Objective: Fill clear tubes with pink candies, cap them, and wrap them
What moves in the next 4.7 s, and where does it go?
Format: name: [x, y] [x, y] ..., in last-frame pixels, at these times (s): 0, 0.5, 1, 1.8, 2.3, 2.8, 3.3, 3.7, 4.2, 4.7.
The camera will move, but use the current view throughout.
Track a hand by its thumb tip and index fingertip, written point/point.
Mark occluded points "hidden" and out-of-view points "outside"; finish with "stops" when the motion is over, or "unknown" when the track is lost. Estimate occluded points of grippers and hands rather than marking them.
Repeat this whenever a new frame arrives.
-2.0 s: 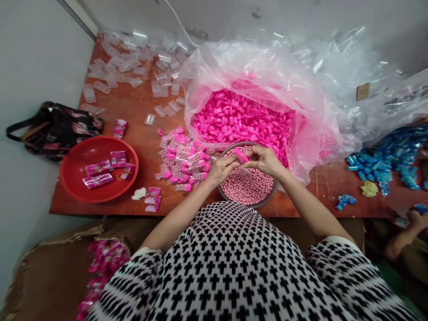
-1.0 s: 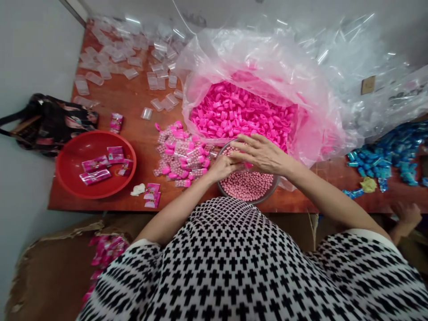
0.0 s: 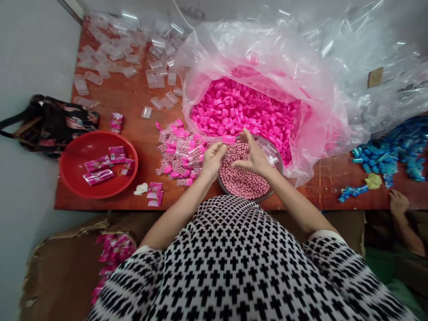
clear candy tube: hidden [246, 165] [244, 162] [234, 153] [244, 150] [244, 163] [243, 170] [242, 163] [229, 164] [198, 155]
pink tube cap: hidden hidden hidden hidden [251, 137] [249, 159] [249, 169] [243, 154] [231, 157] [204, 151]
left hand: [227, 145]/[228, 146] [224, 161]/[225, 154] [244, 165]/[245, 162] [239, 152]/[240, 150] [245, 152]/[247, 147] [248, 165]/[250, 162] [247, 171]/[247, 172] [242, 160]/[243, 159] [232, 162]/[232, 160] [218, 159]/[218, 152]
right hand: [235, 158]/[242, 130] [245, 167]/[246, 161] [247, 166]/[244, 161] [262, 112]/[265, 112] [255, 144]/[251, 138] [251, 167]/[251, 164] [249, 174]/[241, 157] [237, 168]/[243, 148] [227, 170]/[233, 150] [250, 169]/[253, 165]

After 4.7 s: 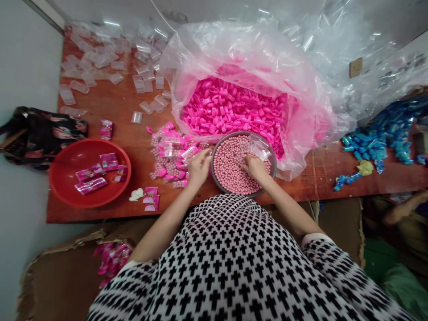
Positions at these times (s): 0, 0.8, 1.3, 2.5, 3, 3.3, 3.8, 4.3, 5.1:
clear candy tube: [243, 162] [235, 155] [234, 153] [230, 142] [227, 153] [224, 163] [227, 173] [227, 178] [226, 181]
pink tube cap: hidden hidden hidden [261, 114] [231, 147] [229, 159] [232, 167] [230, 172] [230, 176]
left hand: [210, 156]/[210, 149] [234, 157]/[235, 153] [234, 156]/[235, 150] [232, 141]/[234, 138] [232, 157]/[234, 153] [227, 167]/[231, 166] [230, 177]/[232, 177] [230, 180]/[230, 182] [230, 184]/[232, 185]
right hand: [244, 164]/[247, 161] [238, 159]/[237, 153] [239, 156]/[231, 155] [259, 111]/[256, 110] [238, 155]/[232, 148] [233, 167]/[226, 161] [235, 177]/[230, 170] [234, 181]/[230, 176] [234, 184]/[229, 180]

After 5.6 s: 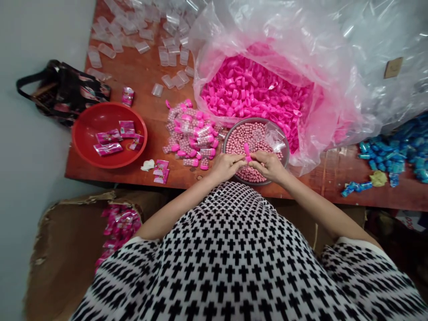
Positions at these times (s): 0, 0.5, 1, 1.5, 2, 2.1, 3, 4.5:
left hand: [246, 162]/[246, 166] [246, 164]/[240, 172] [247, 160]/[248, 160] [243, 152]/[242, 157] [247, 156]/[246, 150] [247, 156]/[245, 151] [246, 159]/[245, 156] [245, 156]/[249, 152]
right hand: [248, 163]/[246, 161] [250, 167]/[245, 161] [250, 158]/[243, 157] [246, 167]/[240, 157] [247, 163]/[248, 147] [244, 169]/[248, 146] [245, 172]/[244, 154] [251, 158]/[251, 153]

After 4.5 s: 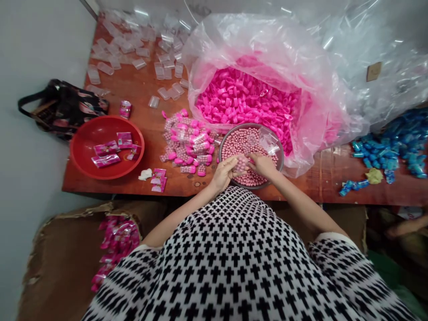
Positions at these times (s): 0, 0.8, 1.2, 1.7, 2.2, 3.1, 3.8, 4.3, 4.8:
clear candy tube: [241, 162] [243, 160] [247, 160] [245, 163] [244, 165] [245, 164] [193, 125] hidden hidden
pink tube cap: hidden [260, 152] [256, 157] [251, 161] [250, 163] [250, 159] [202, 124] hidden hidden
clear candy tube: hidden hidden hidden hidden hidden hidden [250, 144] [256, 159] [246, 147]
left hand: [239, 161]/[244, 156] [244, 164]/[245, 156] [246, 164]/[248, 158] [247, 165]/[250, 161] [248, 165]/[250, 165] [246, 161]/[250, 156] [206, 135]/[205, 125] [239, 152]/[241, 149] [245, 149]/[245, 147]
right hand: [247, 162]/[247, 158] [262, 148]/[252, 149] [255, 161]/[249, 152] [250, 165]/[246, 157] [248, 169]/[245, 159] [250, 158]/[245, 158] [253, 141]/[253, 137] [257, 158]/[257, 159] [246, 147]/[246, 145]

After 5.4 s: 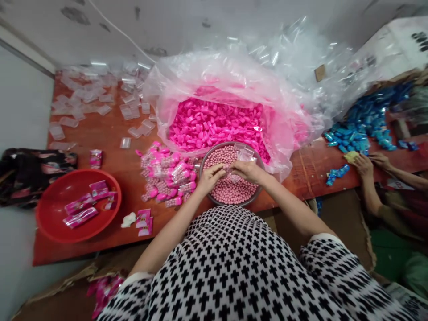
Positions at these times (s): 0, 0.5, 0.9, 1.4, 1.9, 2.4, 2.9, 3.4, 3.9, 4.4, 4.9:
clear candy tube: [228, 169] [228, 169] [220, 163] [225, 162] [220, 168] [224, 168] [224, 169] [227, 177] [221, 175] [221, 175] [169, 163]
pink tube cap: hidden hidden hidden [231, 157] [234, 154] [226, 162] [228, 164] [232, 174] [221, 166] [220, 166] [176, 158]
left hand: [226, 171]/[228, 165] [223, 169]/[225, 164] [218, 155]/[222, 153] [228, 164]/[229, 157] [222, 168]/[224, 161] [226, 170]/[228, 166] [230, 172]/[229, 177] [230, 179]/[230, 184] [222, 174]/[223, 170] [221, 171]/[223, 170] [176, 162]/[174, 158]
right hand: [232, 173]/[228, 170] [248, 143]/[246, 141] [259, 127]/[259, 128] [236, 161]/[229, 156] [238, 160]/[233, 157] [232, 169]/[227, 165] [233, 172]/[226, 165] [229, 179]/[215, 168] [221, 186]/[219, 159] [217, 179]/[218, 160] [234, 178]/[236, 171]

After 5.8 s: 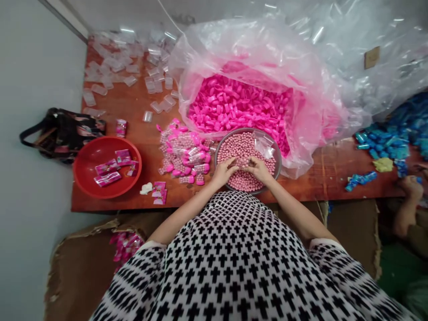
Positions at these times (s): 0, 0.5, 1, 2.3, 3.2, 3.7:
clear candy tube: [241, 168] [245, 163] [235, 160] [235, 145] [232, 150] [241, 155]
pink tube cap: hidden hidden hidden [269, 115] [256, 146] [247, 152]
left hand: [237, 167]/[239, 159] [242, 166]/[244, 160] [237, 159]/[239, 156] [238, 144]/[239, 140] [236, 152]/[239, 147] [243, 155]/[246, 152]
right hand: [242, 168]/[244, 163] [247, 167]/[243, 161] [265, 141]/[262, 139] [270, 114]/[268, 111] [255, 150]/[250, 141] [249, 156]/[245, 152]

